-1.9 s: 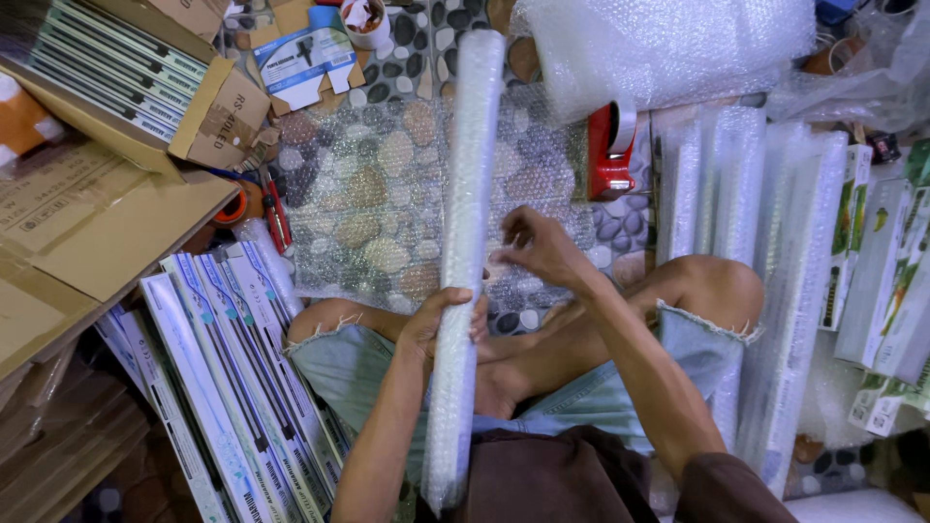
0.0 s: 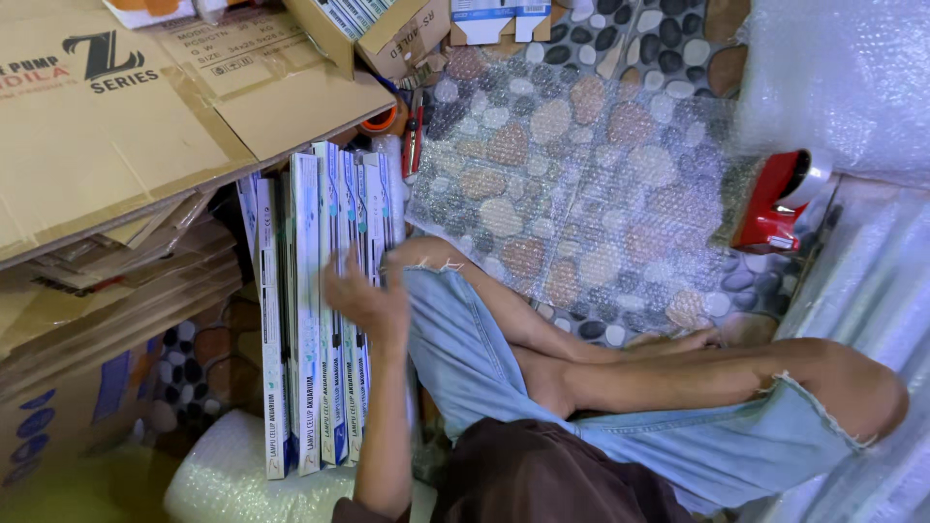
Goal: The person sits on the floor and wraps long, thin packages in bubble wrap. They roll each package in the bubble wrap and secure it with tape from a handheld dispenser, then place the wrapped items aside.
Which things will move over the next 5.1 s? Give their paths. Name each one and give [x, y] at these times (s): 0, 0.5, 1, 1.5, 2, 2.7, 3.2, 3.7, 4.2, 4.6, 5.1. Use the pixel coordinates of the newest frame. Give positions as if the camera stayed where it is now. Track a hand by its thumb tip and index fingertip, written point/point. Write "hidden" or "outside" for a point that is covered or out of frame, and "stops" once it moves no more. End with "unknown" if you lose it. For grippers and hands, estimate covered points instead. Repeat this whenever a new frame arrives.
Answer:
long white and blue aquarium lamp box: [305, 312] [298, 308] [583, 227] [578, 240] [581, 239] [564, 240] [576, 239] [573, 247] [580, 236] [595, 170] [606, 98]
clear bubble wrap sheet: [567, 189] [567, 189] [567, 189] [567, 189] [578, 167] [577, 166] [586, 164] [586, 174] [589, 170] [584, 154] [586, 121]
left hand: [394, 266]/[355, 251] [329, 322]/[292, 317] [572, 256]/[592, 229] [564, 264]/[584, 243] [572, 251]/[580, 240] [566, 244]/[561, 224] [481, 208]/[440, 196] [593, 268]/[570, 245] [601, 243]/[571, 232] [599, 192]/[580, 166] [601, 158]/[607, 115]

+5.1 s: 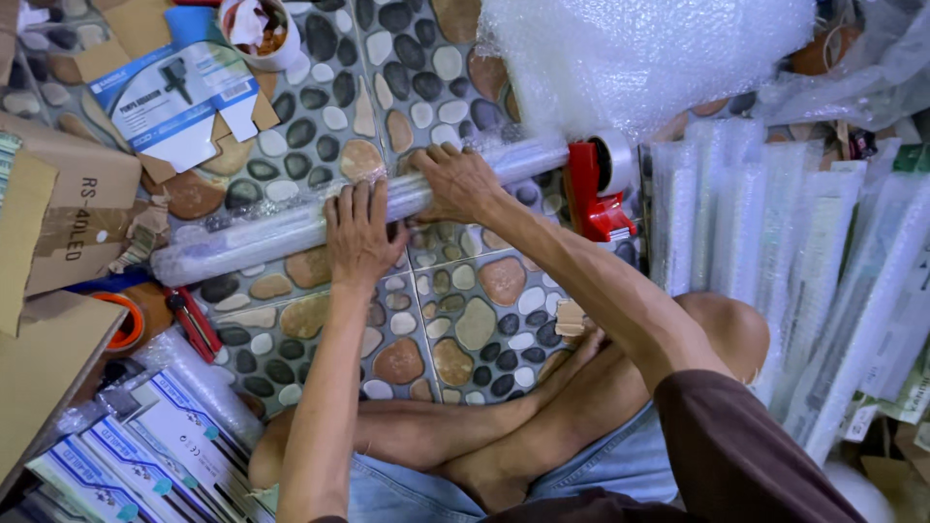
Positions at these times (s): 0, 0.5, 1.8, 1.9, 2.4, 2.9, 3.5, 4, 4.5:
long white and blue aquarium lamp box: [366, 208] [287, 428] [483, 425] [482, 417] [447, 375] [469, 383] [480, 407] [433, 342] [407, 318]
clear bubble wrap sheet: [366, 205] [284, 421] [476, 413] [475, 406] [440, 365] [462, 369] [473, 391] [425, 322] [401, 297]
left hand: [408, 227]/[385, 185] [337, 407]/[336, 405] [513, 440]/[485, 399] [504, 447]/[491, 422] [478, 420]/[450, 385] [501, 399]/[472, 360] [504, 439]/[501, 427] [478, 363]/[455, 339] [453, 325]/[420, 304]
right hand: [412, 229]/[413, 174] [524, 292]/[504, 278] [513, 331]/[530, 333] [503, 337]/[521, 327] [618, 229]/[622, 220] [612, 266]/[620, 271] [498, 409]/[496, 356] [607, 242]/[620, 226] [604, 266]/[619, 262]

